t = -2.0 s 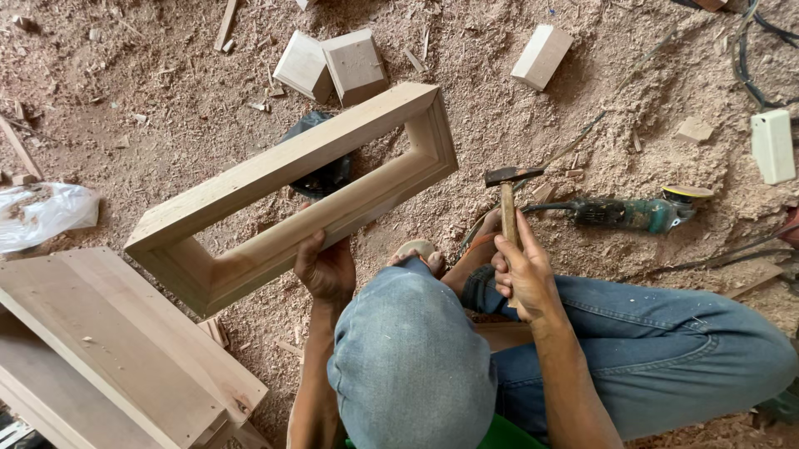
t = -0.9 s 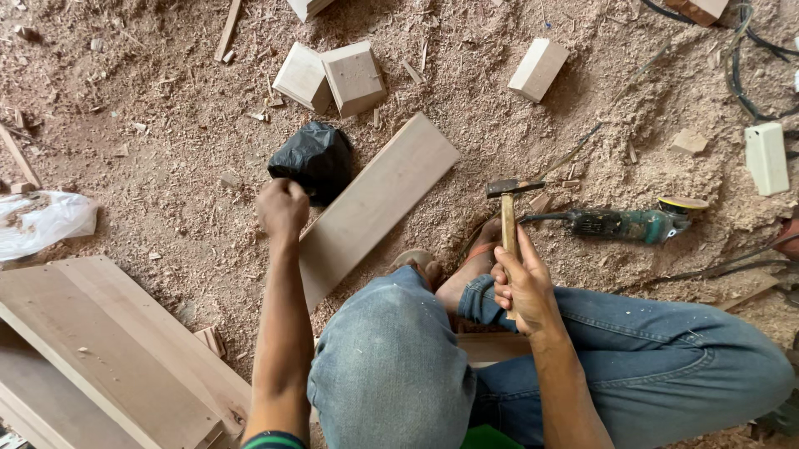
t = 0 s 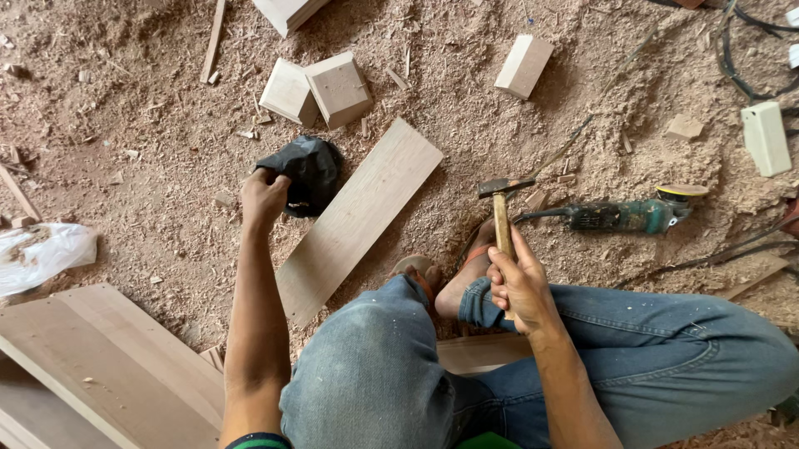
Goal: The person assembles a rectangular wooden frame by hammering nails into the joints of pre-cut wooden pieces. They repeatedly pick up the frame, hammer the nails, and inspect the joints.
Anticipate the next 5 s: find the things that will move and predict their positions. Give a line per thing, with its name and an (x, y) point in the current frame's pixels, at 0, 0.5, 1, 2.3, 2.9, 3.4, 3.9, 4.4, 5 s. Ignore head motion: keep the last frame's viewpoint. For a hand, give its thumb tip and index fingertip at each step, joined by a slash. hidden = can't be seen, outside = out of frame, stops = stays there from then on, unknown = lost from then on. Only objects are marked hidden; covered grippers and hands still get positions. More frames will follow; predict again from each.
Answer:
rectangular wooden frame: (356, 221) (356, 221) (356, 221) (348, 224) (343, 224) (341, 227) (340, 227) (334, 229) (355, 220)
hammer with wooden handle: (502, 222) (499, 220) (498, 226) (424, 125) (421, 130) (435, 104) (432, 153) (417, 145) (499, 214)
left hand: (281, 183)/(283, 183) (294, 200)/(293, 199) (371, 136)/(370, 136) (397, 128)/(398, 119) (360, 134)/(361, 111) (358, 132)/(358, 108) (363, 138)/(353, 104) (361, 122)/(343, 100) (353, 129)/(348, 119)
right hand: (492, 251)/(502, 218) (490, 252)/(502, 219) (489, 255)/(503, 224) (435, 164)/(442, 126) (430, 154)/(423, 114) (450, 146)/(451, 110) (431, 166)/(419, 135) (431, 171)/(431, 139) (495, 246)/(506, 216)

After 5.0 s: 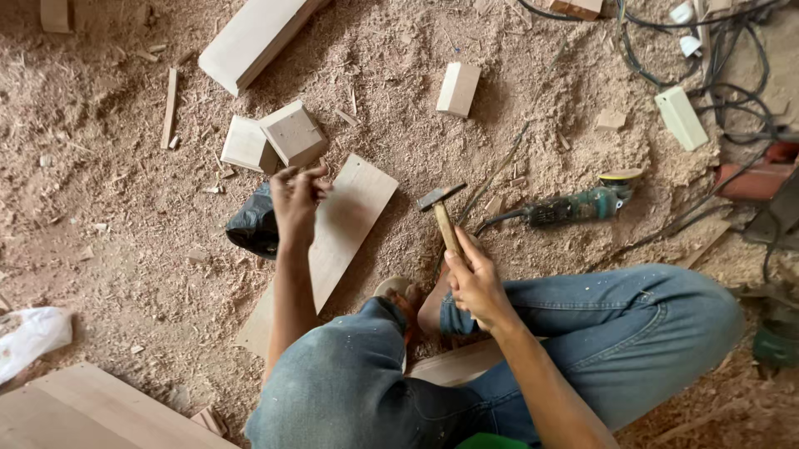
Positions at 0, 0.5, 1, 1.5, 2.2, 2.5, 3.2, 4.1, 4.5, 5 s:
rectangular wooden frame: (321, 257) (321, 257) (324, 261) (318, 260) (321, 262) (324, 265) (321, 266) (310, 257) (327, 251) (336, 248)
hammer with wooden handle: (447, 227) (453, 238) (450, 229) (415, 191) (413, 196) (465, 246) (427, 208) (494, 235) (501, 228) (502, 232)
left hand: (303, 174)/(298, 167) (387, 180)/(386, 173) (389, 183)/(389, 176) (392, 186)/(392, 177) (370, 193)/(348, 158) (363, 195)/(352, 156) (368, 191)/(350, 159) (302, 272)/(311, 229) (315, 294)/(307, 226) (318, 297)/(297, 230)
right hand: (448, 257)/(456, 228) (454, 266)/(458, 236) (453, 261)/(461, 230) (426, 225)/(432, 191) (415, 215)/(420, 184) (437, 231)/(422, 222) (428, 223)/(431, 199) (493, 267)/(502, 235) (498, 256)/(505, 228) (495, 257)/(505, 231)

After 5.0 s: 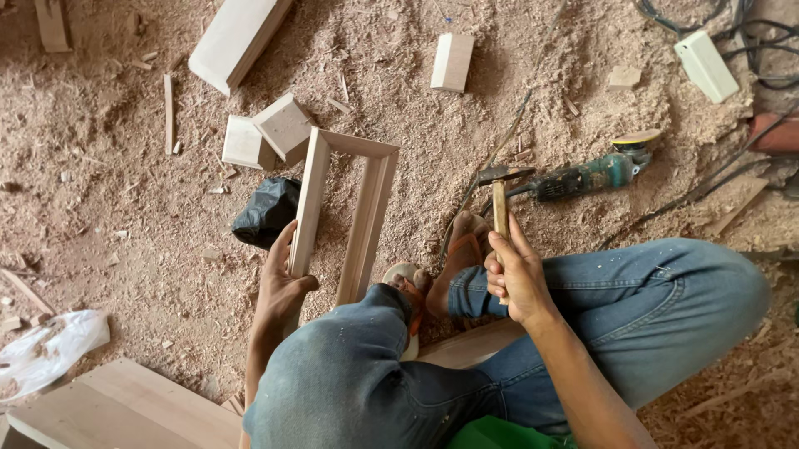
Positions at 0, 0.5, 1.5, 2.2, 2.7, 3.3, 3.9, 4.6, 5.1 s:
rectangular wooden frame: (340, 234) (344, 236) (331, 261) (334, 258) (334, 251) (324, 255) (326, 265) (330, 269) (331, 270)
hammer with wooden handle: (501, 211) (493, 213) (481, 145) (436, 189) (454, 165) (429, 197) (443, 186) (430, 208) (420, 163)
left hand: (316, 285)/(292, 221) (314, 289)/(302, 224) (382, 240)/(377, 236) (385, 240)/(378, 240) (392, 242)/(379, 238) (381, 234)/(377, 232) (383, 240)/(380, 234) stops
right hand: (492, 238)/(505, 209) (485, 241)/(498, 211) (497, 168)/(495, 152) (445, 193)/(440, 170) (462, 188)/(464, 170) (437, 212)/(432, 191) (443, 197)/(452, 181) (434, 216)/(439, 194) (424, 177)/(433, 159)

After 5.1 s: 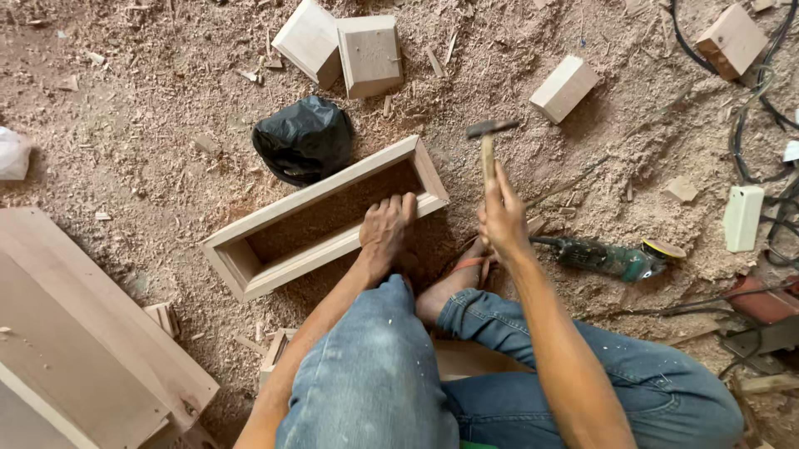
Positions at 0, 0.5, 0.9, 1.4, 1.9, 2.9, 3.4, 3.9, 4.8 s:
rectangular wooden frame: (327, 218) (322, 216) (320, 215) (314, 227) (321, 213) (466, 184) (479, 169) (473, 171) (469, 166)
hammer with wooden handle: (489, 162) (468, 151) (477, 192) (543, 265) (544, 259) (614, 327) (576, 295) (578, 312) (651, 412)
left hand: (403, 214)/(404, 206) (404, 209)/(403, 201) (403, 214)/(400, 200) (343, 243)/(358, 225) (355, 243)/(360, 224) (476, 264)/(482, 255) (476, 257)/(488, 237) stops
right hand: (493, 183)/(499, 163) (473, 169)/(477, 150) (482, 211)/(486, 187) (543, 297)/(543, 261) (541, 290)/(546, 258) (597, 357)/(625, 320) (572, 333)/(598, 296) (562, 342)/(598, 324) (600, 404)/(706, 445)

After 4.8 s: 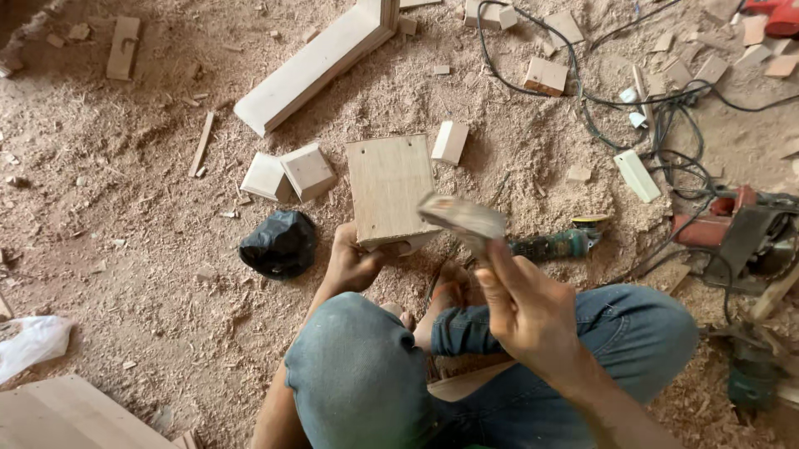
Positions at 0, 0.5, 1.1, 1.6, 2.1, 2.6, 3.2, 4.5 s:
rectangular wooden frame: (392, 205) (368, 166) (377, 186) (374, 183) (369, 218) (345, 255) stops
hammer with wooden handle: (481, 247) (497, 242) (494, 268) (492, 269) (486, 269) (470, 278) (465, 280) (472, 283)
left hand: (401, 246)/(406, 230) (337, 209)/(349, 200) (322, 152)/(353, 168) (333, 166)/(344, 183) (334, 200)/(331, 228) (285, 256)/(286, 255) (271, 252)/(274, 256) (369, 183)/(369, 174)
right hand: (476, 273)/(487, 233) (491, 273)/(505, 232) (494, 285)/(493, 265) (492, 285)/(491, 266) (484, 287)/(485, 270) (470, 298)/(474, 280) (462, 299)/(467, 281) (467, 301)/(475, 283)

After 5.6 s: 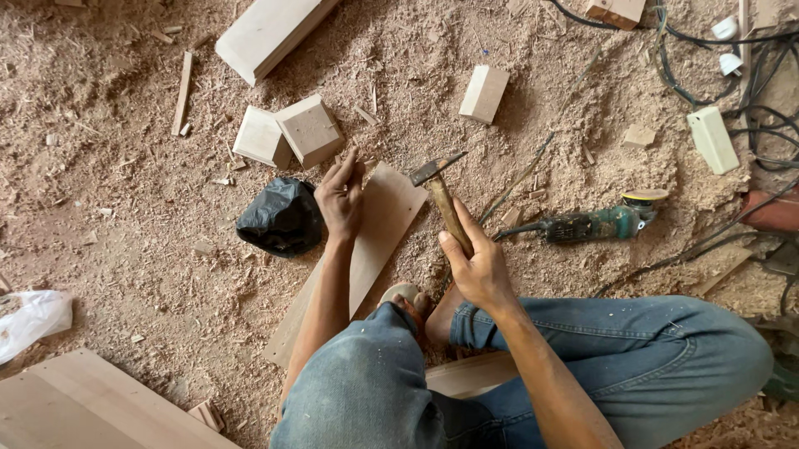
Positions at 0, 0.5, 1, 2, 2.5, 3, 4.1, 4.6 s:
hammer with wooden handle: (447, 208) (448, 211) (435, 191) (397, 181) (413, 187) (469, 177) (492, 200) (489, 196)
left hand: (359, 168)/(353, 146) (378, 170)/(381, 165) (384, 169)/(381, 162) (383, 177)/(352, 155) (371, 178)/(359, 157) (366, 174)/(365, 155) (416, 161)/(411, 170) (410, 185)/(411, 179)
right hand: (442, 236)/(457, 198) (447, 238)/(459, 203) (439, 224)/(449, 183) (417, 213)/(422, 189) (443, 213)/(412, 180) (478, 212)/(484, 182) (510, 229)/(503, 187) (500, 225)/(501, 195)

